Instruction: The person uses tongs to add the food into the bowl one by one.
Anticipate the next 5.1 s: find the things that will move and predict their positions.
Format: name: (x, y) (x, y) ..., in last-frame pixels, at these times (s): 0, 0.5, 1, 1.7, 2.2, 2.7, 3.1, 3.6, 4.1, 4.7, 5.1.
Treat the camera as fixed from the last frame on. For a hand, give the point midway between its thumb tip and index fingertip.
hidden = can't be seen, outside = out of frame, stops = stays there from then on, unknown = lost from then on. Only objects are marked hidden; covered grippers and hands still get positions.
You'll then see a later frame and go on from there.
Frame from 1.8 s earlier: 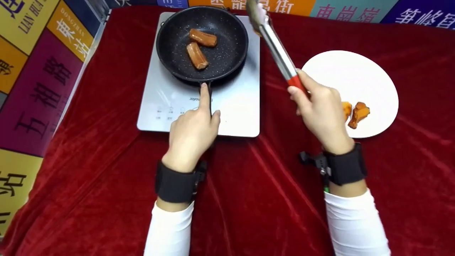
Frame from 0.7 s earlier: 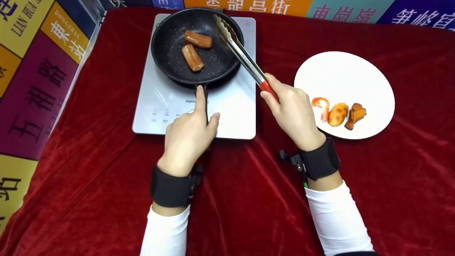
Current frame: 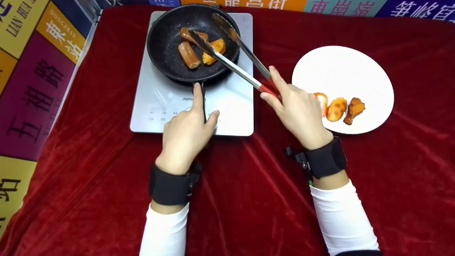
metal tongs with red handles: (242, 65) (247, 65) (259, 71) (285, 75) (324, 84) (343, 108) (351, 121) (366, 135) (402, 144) (402, 148) (393, 141)
right hand: (270, 78) (275, 80) (286, 84) (324, 93) (357, 106) (370, 126) (378, 136) (394, 151) (429, 165) (424, 166) (414, 161)

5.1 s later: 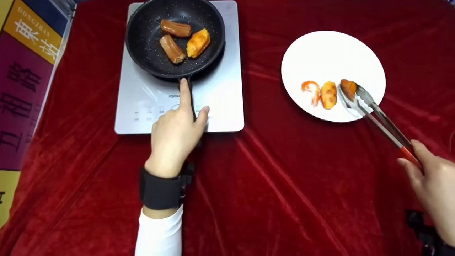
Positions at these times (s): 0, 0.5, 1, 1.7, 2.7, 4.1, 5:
metal tongs with red handles: (385, 127) (383, 124) (380, 119) (363, 113) (307, 75) (197, 64) (194, 68)
brown chicken drumstick: (348, 90) (348, 88) (347, 81) (329, 72) (266, 37) (154, 30) (145, 51)
right hand: (407, 146) (403, 147) (393, 149) (380, 146) (331, 111) (225, 91) (220, 91)

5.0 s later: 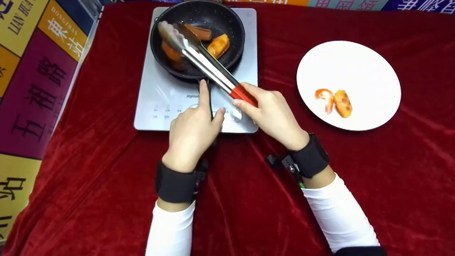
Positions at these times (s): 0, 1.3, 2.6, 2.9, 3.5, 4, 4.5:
metal tongs with red handles: (215, 70) (216, 70) (255, 52) (269, 52) (307, 72) (337, 91) (370, 129)
brown chicken drumstick: (171, 52) (179, 60) stops
right hand: (239, 93) (246, 90) (281, 79) (295, 80) (332, 97) (361, 116) (392, 148)

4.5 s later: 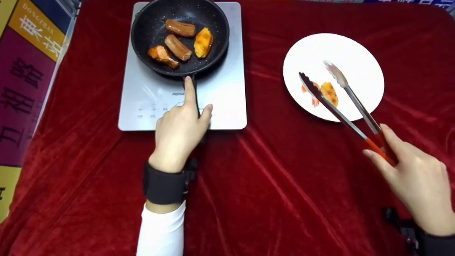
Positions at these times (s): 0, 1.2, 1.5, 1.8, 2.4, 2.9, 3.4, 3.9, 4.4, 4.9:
metal tongs with red handles: (355, 119) (372, 131) (370, 129) (375, 126) (370, 126) (360, 120) (358, 118) (346, 106) (323, 78) (283, 54)
golden chicken wing with brown spots: (329, 94) (333, 95) (334, 93) (335, 86) (332, 85) (325, 81) (322, 79) (307, 67) (283, 35) (243, 13)
right hand: (376, 137) (393, 144) (390, 144) (392, 141) (384, 142) (376, 142) (374, 141) (364, 131) (341, 107) (304, 84)

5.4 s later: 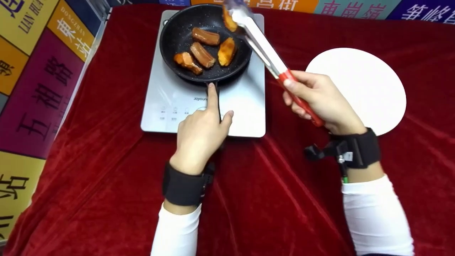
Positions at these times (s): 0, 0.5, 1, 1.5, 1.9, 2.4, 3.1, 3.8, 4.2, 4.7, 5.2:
metal tongs with red handles: (268, 54) (249, 53) (253, 51) (251, 52) (249, 53) (253, 53) (274, 54) (346, 98) (359, 126) (367, 138) (367, 143)
golden chicken wing with brown spots: (230, 18) (216, 18) (223, 18) (215, 36) stops
right hand: (287, 82) (264, 78) (266, 76) (268, 72) (269, 73) (274, 74) (295, 79) (365, 120) (382, 143) (390, 152) (384, 160)

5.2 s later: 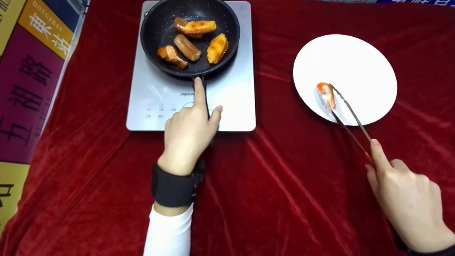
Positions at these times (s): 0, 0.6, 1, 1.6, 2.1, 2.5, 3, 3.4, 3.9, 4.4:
metal tongs with red handles: (358, 132) (363, 136) (374, 137) (367, 133) (340, 124) (332, 117) (325, 102) (308, 78) (261, 54) (221, 45)
orange and white shrimp: (326, 94) (341, 102) (347, 102) (333, 100) (307, 87) (297, 82) (286, 66) (271, 43) (223, 24) (182, 19)
right hand: (375, 149) (381, 156) (390, 155) (380, 149) (357, 140) (352, 136) (343, 122) (329, 102) (283, 73) (242, 60)

